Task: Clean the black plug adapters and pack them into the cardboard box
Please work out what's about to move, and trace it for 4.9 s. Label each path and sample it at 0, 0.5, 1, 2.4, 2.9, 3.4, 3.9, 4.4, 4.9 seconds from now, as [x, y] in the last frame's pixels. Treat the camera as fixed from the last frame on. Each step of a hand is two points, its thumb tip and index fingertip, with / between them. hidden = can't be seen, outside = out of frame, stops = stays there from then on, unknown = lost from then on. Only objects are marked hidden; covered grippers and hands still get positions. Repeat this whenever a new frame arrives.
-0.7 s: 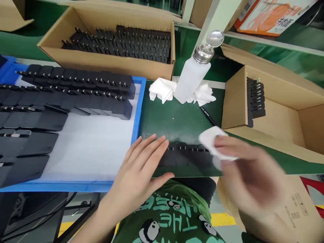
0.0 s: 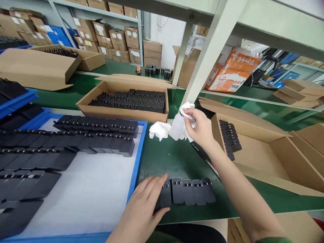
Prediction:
white wiping cloth: [187, 111] [185, 109] [174, 188] [178, 194] [172, 192] [205, 171] [202, 174] [202, 174] [190, 183]
left hand: [154, 202]/[161, 177] [156, 205]/[159, 176] [153, 206]/[158, 178] [152, 206]/[157, 174] [150, 205]/[158, 175] [157, 207]/[157, 180] [155, 208]/[158, 184] [154, 210]/[149, 174] [150, 210]/[152, 177]
right hand: [179, 117]/[176, 114] [183, 117]/[178, 113] [178, 209]/[169, 204] [180, 208]/[177, 209] [165, 212]/[161, 212] [209, 183]/[204, 175] [213, 180]/[212, 175] [210, 184]/[203, 175] unknown

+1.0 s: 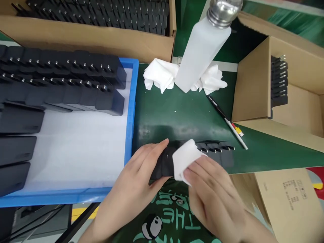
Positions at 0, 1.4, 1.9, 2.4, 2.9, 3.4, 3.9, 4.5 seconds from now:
white wiping cloth: [185, 159] [190, 162] [180, 157] [231, 135] [218, 134] [218, 134] [203, 146] [175, 166]
left hand: [156, 170]/[162, 144] [155, 170]/[160, 139] [153, 170]/[161, 140] [161, 170]/[161, 145] [158, 169]/[162, 149] [158, 177]/[148, 141] [153, 173]/[153, 143] [151, 169]/[157, 145]
right hand: [190, 185]/[177, 178] [191, 177]/[187, 179] [172, 181]/[166, 177] [233, 148]/[227, 139] [231, 141]/[233, 136] [227, 146]/[222, 137] unknown

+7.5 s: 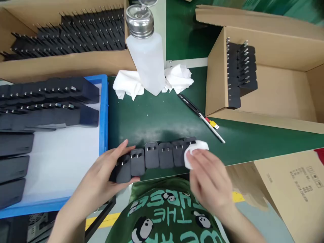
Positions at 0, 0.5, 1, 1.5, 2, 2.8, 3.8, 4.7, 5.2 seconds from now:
white wiping cloth: [195, 152] [204, 171] [190, 132] stops
bunch of three black plug adapters: [138, 162] [137, 162] [145, 158] [83, 190] [146, 135] [152, 186] [164, 166] [161, 187] [192, 183]
pair of black plug adapters: [184, 151] [184, 151] [195, 147] [211, 141] [177, 119] [213, 150] outside [253, 98] [277, 99]
single black plug adapter: [166, 155] [166, 155] [171, 152] [167, 163] [162, 176] [162, 176] [162, 176] [162, 176] hidden
left hand: [128, 176]/[119, 142] [140, 180]/[125, 143] [153, 171]/[144, 149] unknown
right hand: [189, 170]/[180, 163] [223, 172]/[215, 167] [152, 172]/[155, 143] [214, 167]/[198, 123] [179, 108]/[170, 110] [244, 133]/[187, 131] unknown

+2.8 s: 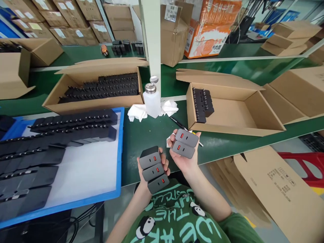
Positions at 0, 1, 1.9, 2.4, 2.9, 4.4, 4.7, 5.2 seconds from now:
bunch of three black plug adapters: [154, 172] [160, 158] [159, 159] [174, 158] [177, 156] [218, 98] [215, 100] [215, 100]
pair of black plug adapters: [185, 143] [245, 120] [210, 117] stops
single black plug adapter: [149, 151] [149, 151] [149, 151] hidden hidden hidden [198, 189] [197, 168]
left hand: [132, 160]/[153, 154] [148, 143]/[160, 144] [134, 142]/[155, 141] [153, 139]/[168, 146] [161, 136]/[168, 141] [180, 175]/[181, 167] [194, 204]/[190, 179] [194, 180]/[186, 153]
right hand: [193, 131]/[171, 135] [253, 111]/[234, 111] [204, 126]/[207, 116] [162, 146]/[164, 142] [175, 180]/[168, 137] [208, 98]/[211, 93] [229, 141]/[237, 112] [185, 190]/[194, 156]

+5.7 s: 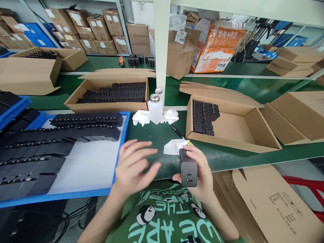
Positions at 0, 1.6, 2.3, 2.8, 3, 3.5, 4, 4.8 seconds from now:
white wiping cloth: [175, 146] [175, 146] [175, 146] [175, 146] [175, 146] [175, 146] [176, 144] [158, 98]
row of six black plug adapters: [97, 134] [90, 131] [97, 130] [103, 131] [141, 164] [152, 160] [152, 160] [154, 162]
left hand: [150, 162]/[145, 171] [74, 143]/[69, 129] [88, 138]/[89, 130] [96, 145]/[94, 130] [128, 171]/[126, 155] [133, 174]/[129, 150] [133, 172]/[136, 154] [135, 174]/[138, 156]

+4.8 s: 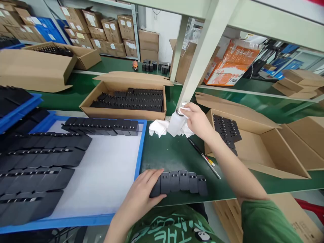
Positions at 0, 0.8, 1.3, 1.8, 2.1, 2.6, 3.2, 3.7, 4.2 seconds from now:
white wiping cloth: [185, 111] [182, 110] [203, 119] [195, 187] [184, 183] [191, 181] [188, 185] [182, 188] [174, 188]
left hand: [154, 193]/[158, 172] [156, 191]/[157, 171] [159, 196]/[159, 171] [167, 193]/[172, 169] [167, 187]/[173, 172] [169, 190]/[172, 172] [157, 194]/[158, 171] [155, 189]/[157, 175] [154, 190]/[158, 176]
right hand: [181, 115]/[171, 115] [182, 112]/[172, 114] [197, 130]/[188, 122] [195, 196]/[187, 179] [180, 193]/[173, 186] [191, 191]/[182, 176] [187, 195]/[178, 178] [180, 195]/[170, 180] [180, 198]/[168, 181]

